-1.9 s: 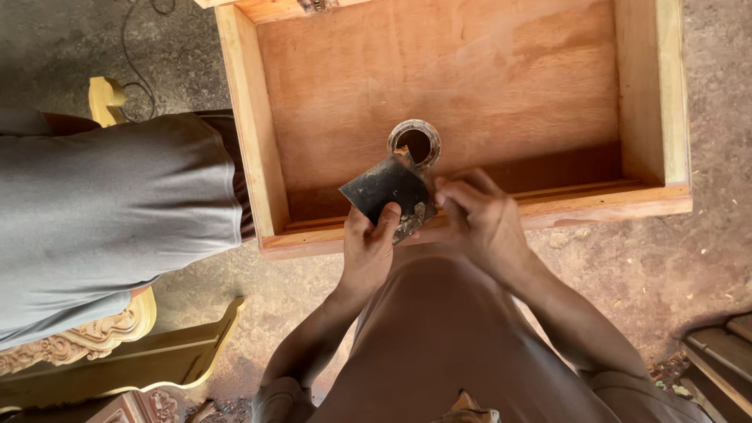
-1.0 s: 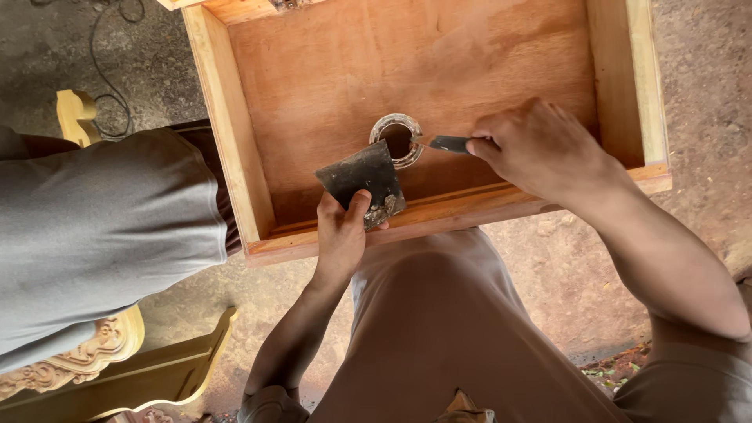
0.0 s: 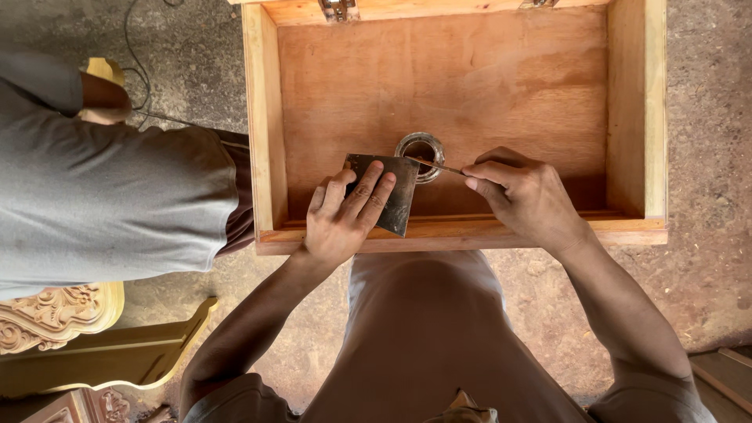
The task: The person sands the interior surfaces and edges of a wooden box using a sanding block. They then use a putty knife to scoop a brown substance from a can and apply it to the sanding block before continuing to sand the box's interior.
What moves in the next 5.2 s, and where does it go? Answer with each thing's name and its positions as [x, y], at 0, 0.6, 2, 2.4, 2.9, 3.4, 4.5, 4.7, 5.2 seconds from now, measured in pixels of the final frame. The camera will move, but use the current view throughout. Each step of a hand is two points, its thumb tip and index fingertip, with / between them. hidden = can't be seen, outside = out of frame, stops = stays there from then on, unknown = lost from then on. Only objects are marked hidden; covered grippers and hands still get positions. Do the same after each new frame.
wide dark metal scraper blade: [382, 192] [369, 153] [245, 232] stops
narrow putty knife with dark handle: [454, 170] [459, 169] [503, 188] [467, 178] [479, 197] [500, 173] [505, 185] [492, 183] [504, 182]
small open can of wood filler: [419, 157] [419, 157] [424, 163] [438, 183] [462, 179] [432, 173] [409, 154] [428, 166] [412, 162]
left hand: [373, 192]/[388, 173] [353, 174]/[371, 152] [429, 190]/[434, 129] [434, 192]/[440, 147] [448, 189]/[455, 139] [436, 193]/[423, 132] [428, 179]/[398, 116] [444, 192]/[420, 124] [433, 180]/[401, 117]
right hand: [468, 185]/[469, 177] [478, 174]/[479, 168] [529, 199]/[531, 185] [508, 179]/[507, 177] [513, 194]/[535, 223] [533, 185]/[532, 185] [553, 213]/[516, 192] [524, 202]/[510, 179] [546, 213]/[532, 192]

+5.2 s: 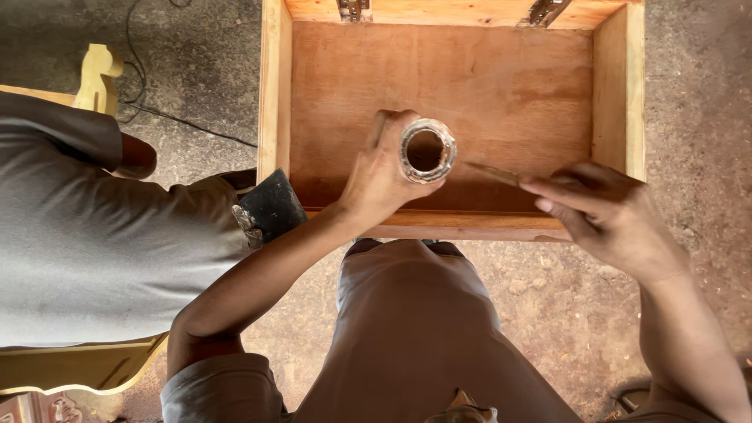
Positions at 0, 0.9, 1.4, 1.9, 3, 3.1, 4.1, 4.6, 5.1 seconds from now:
wide dark metal scraper blade: [269, 208] [269, 208] [243, 245] [255, 242] [419, 181] [418, 185] [507, 184] [371, 166] [391, 101]
narrow putty knife with dark handle: [508, 177] [579, 181] [671, 183] [606, 148] [491, 184] [491, 187] [551, 174] [515, 179] [525, 174]
small open can of wood filler: [427, 150] [464, 129] [437, 144] stops
left hand: [440, 175]/[413, 111] [468, 160]/[457, 101] [320, 173]/[318, 189] [243, 244]/[229, 250] [402, 181]/[402, 172] [398, 183]/[398, 178] [438, 211]/[435, 177] [352, 180]/[349, 165] [437, 168]/[406, 104]
right hand: [548, 206]/[535, 185] [592, 206]/[606, 192] [650, 198]/[642, 205] [608, 171]/[609, 159] [449, 205]/[448, 196] [448, 208]/[448, 198] [507, 204]/[508, 196] [540, 196]/[540, 177] [557, 198]/[555, 179]

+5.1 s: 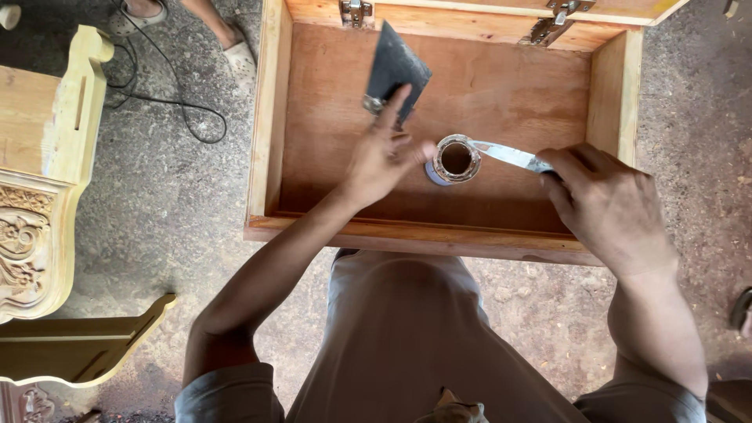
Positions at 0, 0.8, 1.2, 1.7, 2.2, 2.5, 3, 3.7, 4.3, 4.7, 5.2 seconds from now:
wide dark metal scraper blade: [395, 73] [469, 119] [478, 122] [481, 121] [486, 122] [486, 122] [466, 109] [374, 124] [396, 140] [425, 150] [433, 148]
narrow putty knife with dark handle: [517, 157] [506, 164] [509, 159] [512, 153] [506, 161] [505, 165] [512, 166] [498, 163] [497, 165] [505, 162] [488, 159]
small open can of wood filler: [454, 160] [464, 167] [468, 169] [473, 167] [477, 167] [479, 165] [473, 155] [465, 162] stops
left hand: [432, 150]/[405, 85] [452, 186]/[461, 133] [457, 185]/[464, 139] [454, 175]/[468, 136] [446, 166]/[463, 147] [448, 164]/[472, 135] [453, 186]/[460, 128] [358, 125]/[348, 101] [378, 140]/[379, 130] [404, 143]/[410, 137] [410, 139]/[417, 133]
right hand: [547, 182]/[545, 164] [515, 190]/[514, 178] [529, 178]/[503, 175] [534, 180]/[497, 169] [510, 178]/[516, 177] [515, 168]/[510, 168] [524, 187]/[521, 172] [511, 183]/[508, 180] [514, 184]/[510, 183] [521, 187]/[515, 180] [501, 189]/[500, 177]

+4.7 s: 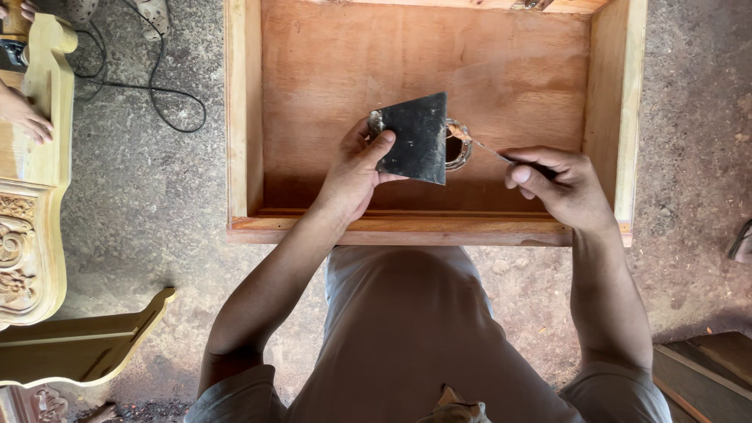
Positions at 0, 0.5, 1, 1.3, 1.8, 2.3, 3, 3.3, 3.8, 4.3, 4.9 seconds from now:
wide dark metal scraper blade: [412, 137] [421, 136] [438, 147] [422, 143] [417, 138] [428, 152] [396, 117] [485, 77] [590, 62] [649, 42] outside
narrow putty knife with dark handle: [496, 154] [476, 154] [484, 171] [491, 174] [498, 171] [503, 168] [458, 149] [453, 151] [442, 156] stops
left hand: [390, 132]/[396, 124] [396, 129]/[403, 120] [409, 138]/[418, 125] [393, 136]/[407, 121] [391, 134]/[399, 122] [399, 142]/[408, 129] [374, 135]/[365, 120] [456, 105]/[446, 93] [559, 95]/[540, 90] outside unknown
right hand: [513, 174]/[507, 166] [493, 177]/[492, 166] [505, 183]/[500, 168] [516, 181]/[509, 169] [515, 196]/[512, 169] [514, 189]/[515, 162] [487, 173]/[478, 141] [467, 163]/[484, 116] [599, 111]/[599, 100] [665, 60]/[670, 43] outside

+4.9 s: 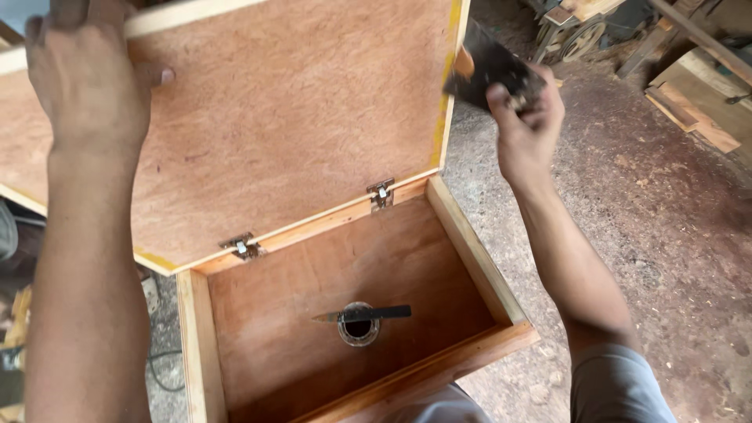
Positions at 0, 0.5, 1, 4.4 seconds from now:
wide dark metal scraper blade: [491, 73] outside [445, 8] outside
left hand: [148, 74]/[114, 26] [165, 80]/[117, 40] [167, 81]/[125, 44] [189, 10]/[203, 21]
right hand: [492, 97]/[496, 78] [444, 10]/outside [438, 31]/[429, 9] outside

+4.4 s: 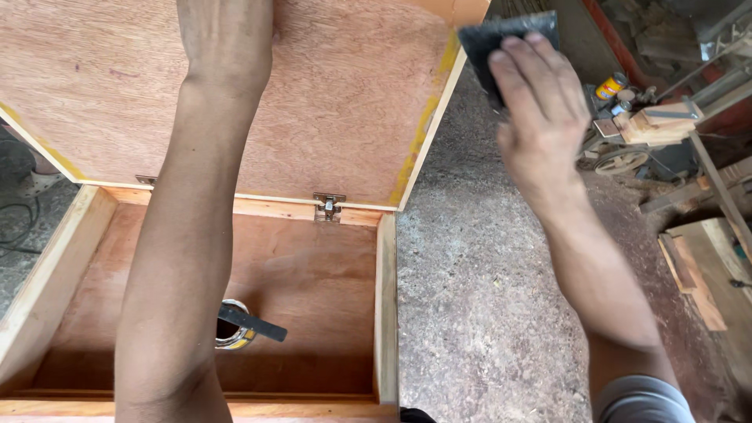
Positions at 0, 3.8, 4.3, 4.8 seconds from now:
wide dark metal scraper blade: [508, 54] [443, 227] [507, 124] [454, 74]
right hand: [524, 88]/[506, 60] [442, 235]/[434, 219] [513, 139]/[524, 125] [467, 106]/[462, 82]

